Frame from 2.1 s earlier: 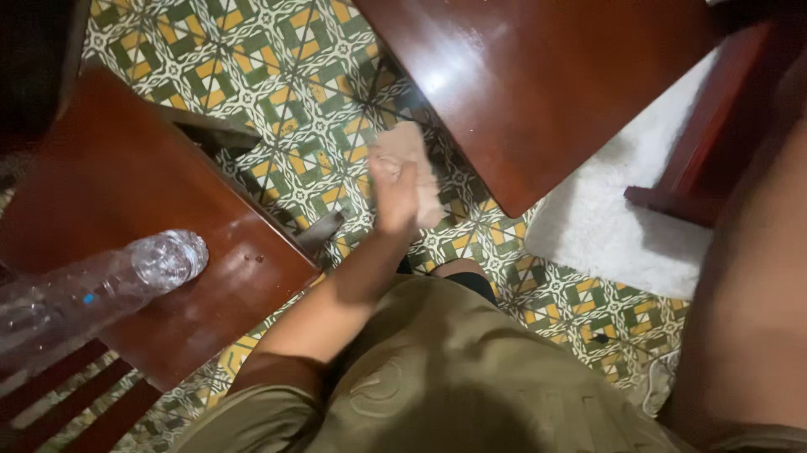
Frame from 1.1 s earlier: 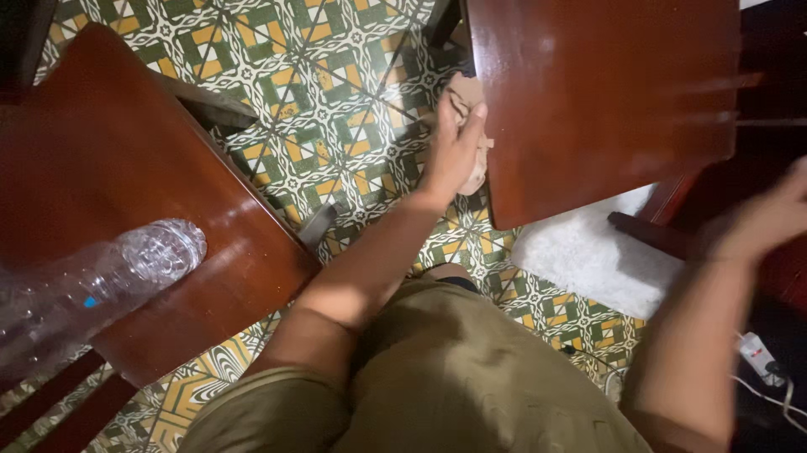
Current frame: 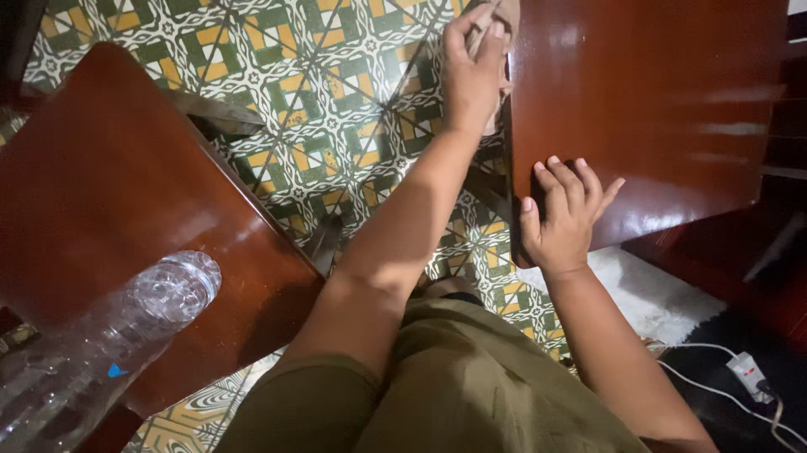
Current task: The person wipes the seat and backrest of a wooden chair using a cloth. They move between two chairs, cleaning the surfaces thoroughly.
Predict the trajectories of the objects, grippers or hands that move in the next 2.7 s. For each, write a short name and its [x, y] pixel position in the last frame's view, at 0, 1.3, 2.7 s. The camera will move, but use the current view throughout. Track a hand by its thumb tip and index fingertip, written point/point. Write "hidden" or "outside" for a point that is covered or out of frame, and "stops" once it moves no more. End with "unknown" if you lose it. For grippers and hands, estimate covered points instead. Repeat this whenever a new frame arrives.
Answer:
beige cloth: [496, 50] [489, 32] [508, 15]
wooden chair with slatted back: [637, 101] [648, 85] [664, 84]
left hand: [497, 30]/[485, 14] outside [567, 72]/[583, 50]

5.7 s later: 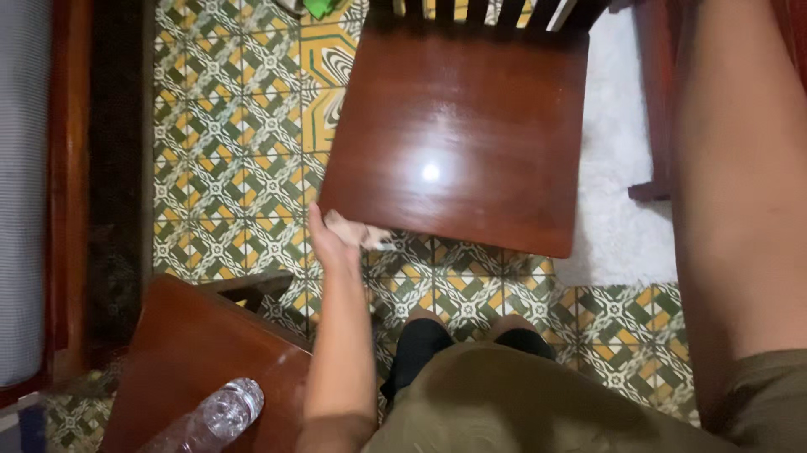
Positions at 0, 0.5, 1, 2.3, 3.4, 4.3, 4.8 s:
beige cloth: [354, 232] [439, 297] [415, 296] [404, 249] [380, 178] [361, 92] [391, 214]
wooden chair with slatted back: [460, 132] [489, 145] [505, 138] [499, 135] [505, 125] [509, 128] [510, 136]
left hand: [312, 204]/[332, 188] [393, 272]/[396, 261] [390, 275]/[392, 261] [399, 236]/[394, 223] [392, 175]/[386, 166] [364, 89]/[358, 89] [399, 223]/[396, 212]

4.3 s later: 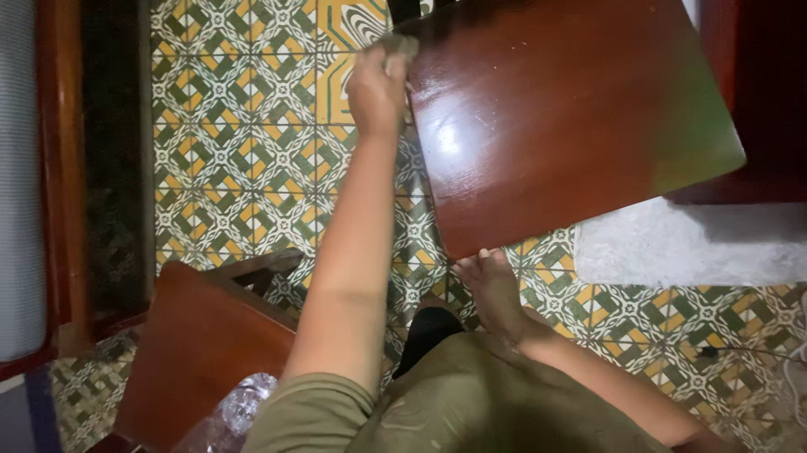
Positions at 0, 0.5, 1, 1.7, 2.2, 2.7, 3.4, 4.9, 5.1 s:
beige cloth: [398, 53] [425, 199] [446, 277] [415, 54] [457, 215] [491, 282] [562, 230] [536, 187] [482, 210]
wooden chair with slatted back: [567, 107] [568, 118] [576, 124] [573, 126] [572, 125] [577, 129] [555, 117] [549, 119] [549, 123]
left hand: [402, 50]/[394, 49] [434, 210]/[431, 197] [452, 291]/[449, 277] [424, 59]/[421, 45] [462, 236]/[468, 217] [491, 257]/[489, 234] [656, 221]/[666, 201] [548, 115]/[569, 85] [477, 136]/[482, 109]
right hand: [484, 251]/[474, 247] [482, 255]/[471, 249] [476, 258]/[470, 259] [491, 248]/[480, 249] [491, 251]/[478, 254] [509, 256]/[500, 253] [571, 242]/[545, 223] [598, 216]/[580, 212] [602, 217]/[583, 211]

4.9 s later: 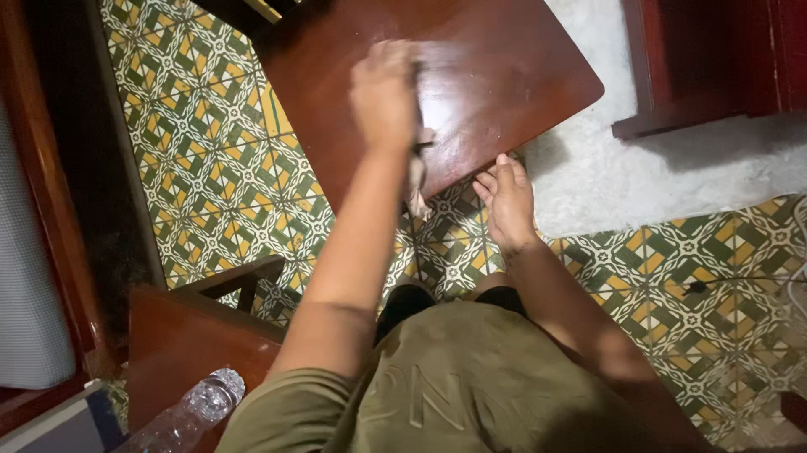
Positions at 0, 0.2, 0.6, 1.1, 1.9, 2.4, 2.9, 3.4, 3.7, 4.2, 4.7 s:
beige cloth: [417, 145] [373, 177] [374, 258] [397, 262] [352, 268] [396, 262] [363, 261] [338, 196] [357, 168] [399, 142] [409, 148]
wooden chair with slatted back: [429, 82] [428, 86] [428, 85] [425, 84] [382, 136] [385, 131] [381, 136] [414, 83] [446, 71] [481, 61] [488, 64]
left hand: [401, 78]/[408, 47] [345, 113]/[339, 89] [335, 216]/[327, 201] [387, 235]/[380, 220] [322, 242]/[337, 224] [336, 233]/[370, 209] [306, 210]/[356, 191] [305, 129]/[336, 119] [341, 89]/[373, 91] [402, 67]/[421, 72] [402, 77]/[415, 75]
right hand: [504, 159]/[494, 160] [506, 159]/[495, 159] [610, 126]/[606, 111] [632, 45]/[577, 58] [497, 214]/[481, 206] outside outside [739, 24]/[749, 20] [791, 69]/[800, 68] outside/[798, 94] [782, 111]/[776, 100]

